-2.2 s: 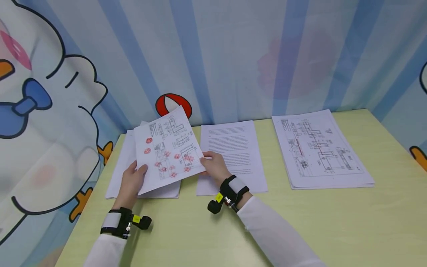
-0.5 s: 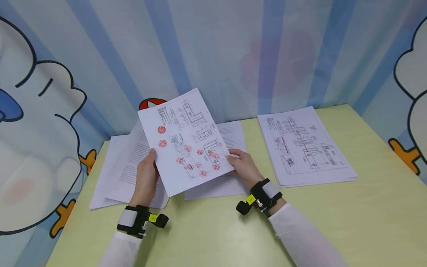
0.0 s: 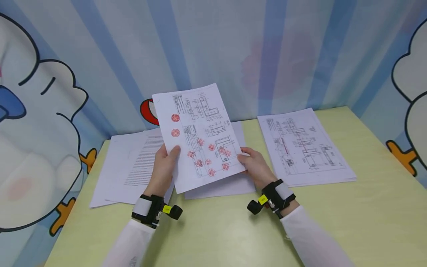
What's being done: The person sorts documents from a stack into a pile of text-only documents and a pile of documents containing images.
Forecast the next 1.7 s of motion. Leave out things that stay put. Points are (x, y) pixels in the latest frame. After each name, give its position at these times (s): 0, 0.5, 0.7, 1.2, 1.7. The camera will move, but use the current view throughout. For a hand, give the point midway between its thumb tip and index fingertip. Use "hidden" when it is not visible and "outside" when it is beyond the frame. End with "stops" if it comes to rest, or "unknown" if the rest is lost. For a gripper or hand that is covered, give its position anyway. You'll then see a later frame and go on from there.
technical drawing sheet with red stamps: (198, 139) (234, 132) (248, 127) (286, 129) (303, 146)
left hand: (180, 142) (213, 137) (228, 137) (260, 154) (272, 164)
right hand: (236, 149) (262, 143) (277, 140) (312, 139) unknown

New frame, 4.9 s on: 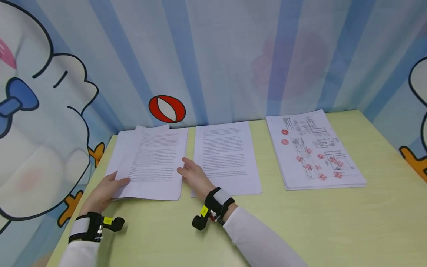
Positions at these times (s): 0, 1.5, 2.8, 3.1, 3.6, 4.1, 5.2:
plain text sheet: (155, 162) (225, 154) (226, 158) stops
sheet with small technical drawing: (120, 157) (120, 157) (120, 157) (120, 157) (137, 165) (137, 166) (162, 153)
left hand: (134, 170) (199, 168) (131, 162) (124, 172) (127, 174) (132, 175) (148, 167)
right hand: (183, 161) (247, 153) (236, 147) (216, 149) (187, 158) (182, 159) (185, 159)

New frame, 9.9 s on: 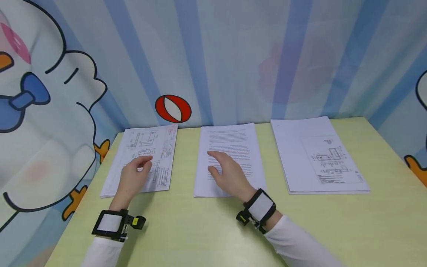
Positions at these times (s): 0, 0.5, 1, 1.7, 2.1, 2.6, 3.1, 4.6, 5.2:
sheet with several technical drawings: (143, 159) (143, 159) (146, 158) (163, 157) (169, 147) (189, 135) (221, 125) (316, 146) (316, 153)
left hand: (156, 157) (132, 170) (135, 174) (152, 175) (155, 168) (169, 152) (199, 147) (285, 168) (283, 175)
right hand: (209, 158) (178, 168) (175, 162) (178, 163) (188, 158) (213, 148) (246, 139) (342, 152) (340, 160)

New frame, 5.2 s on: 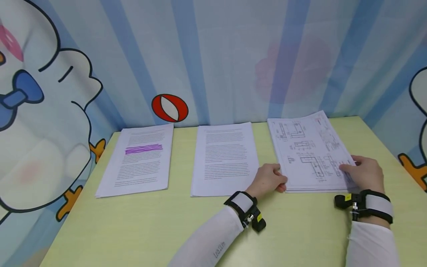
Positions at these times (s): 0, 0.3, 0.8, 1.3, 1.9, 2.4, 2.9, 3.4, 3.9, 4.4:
text sheet with purple highlighting: (139, 159) (139, 159) (139, 159) (139, 159) (139, 159) (139, 159) (135, 154) (140, 152) (151, 151) hidden
left hand: (280, 174) (280, 174) (262, 156) (211, 144) (152, 150) (128, 165) (132, 171) (139, 173) (148, 173) unknown
right hand: (335, 159) (336, 160) (314, 139) (260, 134) (214, 148) (183, 160) (173, 162) (173, 164) (175, 166) unknown

